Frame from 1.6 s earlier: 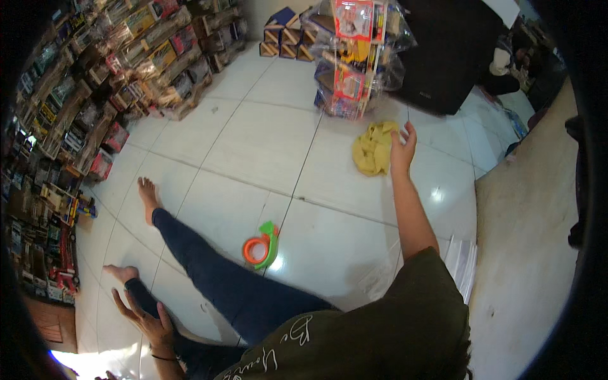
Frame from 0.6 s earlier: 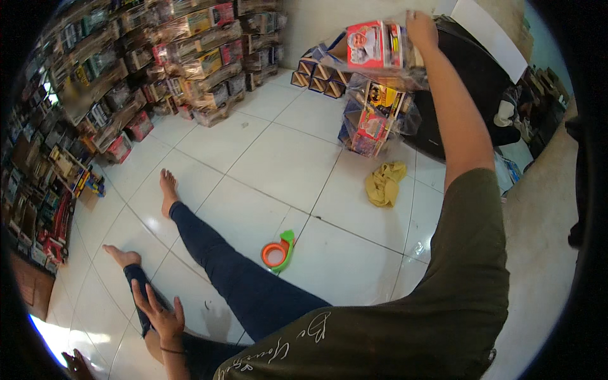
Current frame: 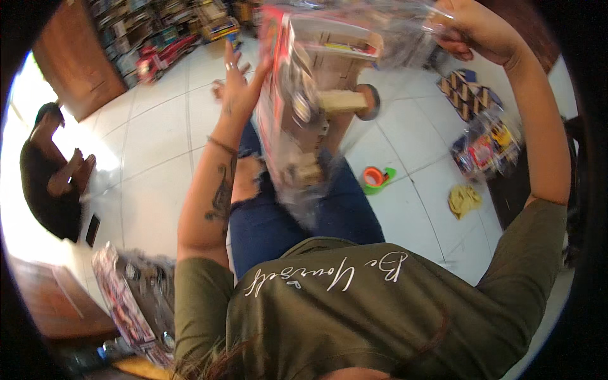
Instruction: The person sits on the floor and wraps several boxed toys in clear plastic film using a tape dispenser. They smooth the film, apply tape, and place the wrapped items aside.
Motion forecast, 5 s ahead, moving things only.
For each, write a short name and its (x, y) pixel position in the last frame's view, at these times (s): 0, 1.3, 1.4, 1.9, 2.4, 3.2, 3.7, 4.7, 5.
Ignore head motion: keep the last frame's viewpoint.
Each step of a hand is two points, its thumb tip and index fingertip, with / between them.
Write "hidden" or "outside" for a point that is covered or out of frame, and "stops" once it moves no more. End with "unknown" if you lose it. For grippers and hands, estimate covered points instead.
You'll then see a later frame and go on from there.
red and blue wooden toy truck in clear plastic bag: (313, 100) (292, 161) (293, 160) (259, 183) (253, 183) (273, 179) (305, 120) (242, 145) (234, 149)
left hand: (278, 60)/(232, 41) (194, 177)/(187, 174) (173, 168)/(171, 171) (121, 168)/(124, 171) (117, 162)/(128, 155) (102, 164)/(117, 184) (255, 134)/(226, 94) (163, 142)/(181, 133) (156, 147)/(175, 138)
right hand: (427, 27)/(452, 48) (407, 72)/(396, 90) (417, 65)/(404, 81) (421, 103)/(389, 105) (337, 191)/(310, 107) (410, 102)/(393, 117) (230, 39)/(260, 47) (281, 99)/(277, 101) (305, 129)/(294, 140)

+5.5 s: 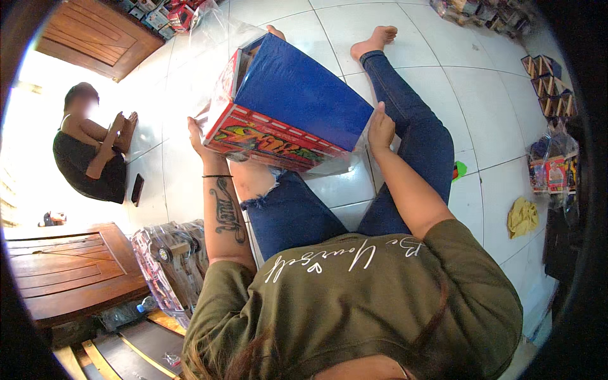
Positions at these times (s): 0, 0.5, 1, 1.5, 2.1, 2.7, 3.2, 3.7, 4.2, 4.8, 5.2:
red and blue wooden toy truck in clear plastic bag: (285, 106) (283, 108) (286, 107) (298, 108) (338, 126) (322, 121) (329, 110) (323, 111) (323, 112) (326, 118) (321, 114)
green and orange tape dispenser: (459, 171) (459, 171) (459, 171) (459, 171) (459, 171) (459, 171) (459, 171) (459, 171) (459, 171) (459, 171) (463, 143)
left hand: (187, 120)/(209, 104) (190, 116)/(210, 103) (192, 120)/(209, 107) (193, 120)/(218, 106) (244, 139)/(267, 111) (244, 138)/(259, 113) (347, 222)/(329, 195) (373, 140)/(322, 84) (386, 164)/(344, 113) (361, 152)/(355, 136) (359, 156)/(353, 135)
right hand: (379, 102)/(373, 117) (402, 87)/(372, 98) (408, 88)/(381, 101) (390, 83)/(378, 77) (419, 56)/(424, 56) outside (326, 43)/(333, 30) (359, 79)/(339, 68) (378, 96)/(351, 83) (442, 151)/(476, 155) (470, 130)/(462, 131)

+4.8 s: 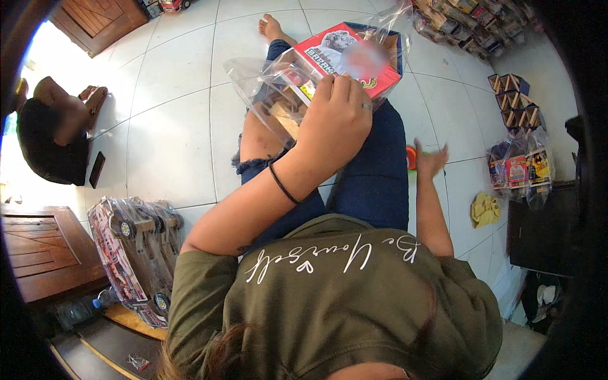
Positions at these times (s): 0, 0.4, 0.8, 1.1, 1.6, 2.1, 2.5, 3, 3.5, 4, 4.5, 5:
red and blue wooden toy truck in clear plastic bag: (331, 81) (327, 76) (323, 79) (323, 79) (326, 74) (326, 77) (325, 68) (330, 66) (311, 75) (334, 108) (319, 111) (319, 114)
green and orange tape dispenser: (411, 158) (431, 136) outside (316, 6) (372, 62) (385, 157) (420, 160) (427, 162) (427, 162) hidden hidden hidden
left hand: (359, 112)/(354, 99) (358, 115)/(353, 98) (356, 116)/(353, 89) (353, 115)/(356, 81) (355, 116)/(356, 84) (365, 120)/(380, 88) (342, 160)/(365, 131) (281, 44)/(277, 45) outside (201, 107)/(201, 121) (315, 101)/(307, 67) (332, 98)/(325, 91)
right hand: (411, 142)/(442, 147) (436, 127)/(429, 128) outside (317, 4)/outside (419, 77)/(410, 45) (393, 171)/(390, 147) (422, 167)/(428, 164) (307, 143)/(349, 93) (382, 135)/(376, 119) (408, 68)/(414, 53) (339, 90)/(341, 87) (333, 95)/(338, 94)

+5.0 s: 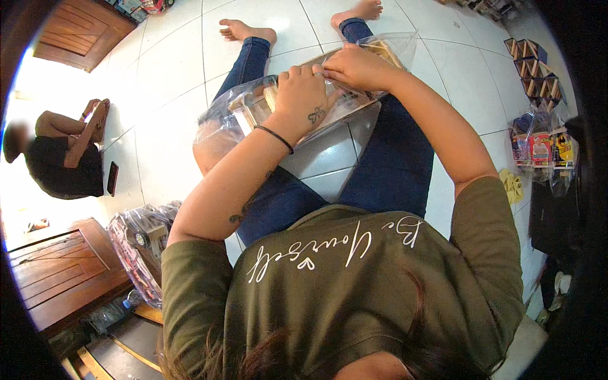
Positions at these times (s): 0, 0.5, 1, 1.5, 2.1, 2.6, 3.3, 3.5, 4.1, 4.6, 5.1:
red and blue wooden toy truck in clear plastic bag: (313, 100) (323, 99) (316, 96) (318, 98) (314, 100) (317, 99) (319, 95) (320, 94) (305, 90) (347, 108) (346, 99)
green and orange tape dispenser: hidden (442, 134) (384, 6) (304, 37) (303, 64) (340, 186) (455, 136) (432, 137) stops
left hand: (324, 82)/(316, 74) (327, 81)/(314, 87) (328, 83)/(319, 89) (337, 81)/(325, 89) (337, 80)/(328, 86) (324, 78)/(322, 80) (317, 83)/(306, 84) (317, 62)/(314, 46) (273, 30)/(298, 57) (289, 109)/(309, 103) (310, 15)/(294, 2)
right hand: (326, 77)/(333, 74) (426, 145)/(430, 153) (424, 25)/outside (317, 20)/(323, 21) (344, 50)/(334, 34) (396, 188)/(392, 153) (456, 145)/(461, 140) (435, 146)/(452, 138) (348, 56)/(353, 41) (368, 35)/(345, 40) outside

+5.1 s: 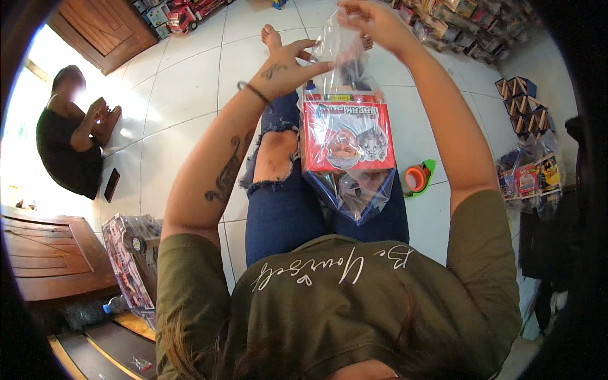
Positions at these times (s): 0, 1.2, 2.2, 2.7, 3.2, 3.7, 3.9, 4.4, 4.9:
red and blue wooden toy truck in clear plastic bag: (347, 138) (347, 147) (345, 150) (346, 147) (346, 147) (344, 148) (354, 167) (339, 149) (342, 152)
green and orange tape dispenser: (418, 178) (418, 178) (418, 178) (418, 178) (421, 176) (399, 81) (293, 143) (394, 120) (432, 150)
left hand: (325, 61)/(312, 48) (330, 104)/(321, 62) (347, 216)/(368, 158) (347, 221)/(388, 147) (349, 228)/(359, 147) (347, 229)/(362, 149) (344, 230)/(361, 151) (339, 226)/(360, 153) (331, 230)/(355, 155)
right hand: (334, 24)/(338, 6) (368, 89)/(366, 55) (352, 106)/(338, 104) (351, 192)/(339, 158) (412, 181)/(417, 192) (425, 91)/(425, 39) (300, 139)/(296, 129) (434, 130)/(398, 116) (459, 169)/(440, 151)

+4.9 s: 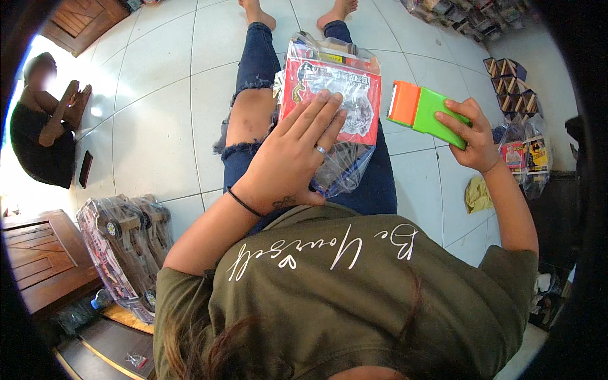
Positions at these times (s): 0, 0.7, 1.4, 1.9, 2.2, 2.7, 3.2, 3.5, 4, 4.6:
red and blue wooden toy truck in clear plastic bag: (331, 109) (336, 99) (324, 57) (328, 68) (327, 84) (333, 88) stops
green and orange tape dispenser: (427, 113) (395, 134) (400, 138) (400, 138) (400, 138) (400, 138) (400, 138) (400, 138) (400, 138) hidden
left hand: (319, 196)/(346, 112) (295, 163)/(275, 79) (359, 35)/(326, 20) (307, 41)/(284, 22) (303, 82)/(269, 51) (310, 89)/(282, 13) (318, 147)/(324, 55) (324, 143)/(310, 38) (327, 147)/(310, 35) (322, 141)/(309, 34)
right hand: (453, 136)/(436, 114) (402, 138)/(399, 122) (407, 123)/(410, 104) (395, 28)/(350, 19) (386, 9)/(357, 8) outside (362, 136)/(353, 83) (355, 71)/(343, 56) (373, 80)/(353, 62) (378, 94)/(363, 68)

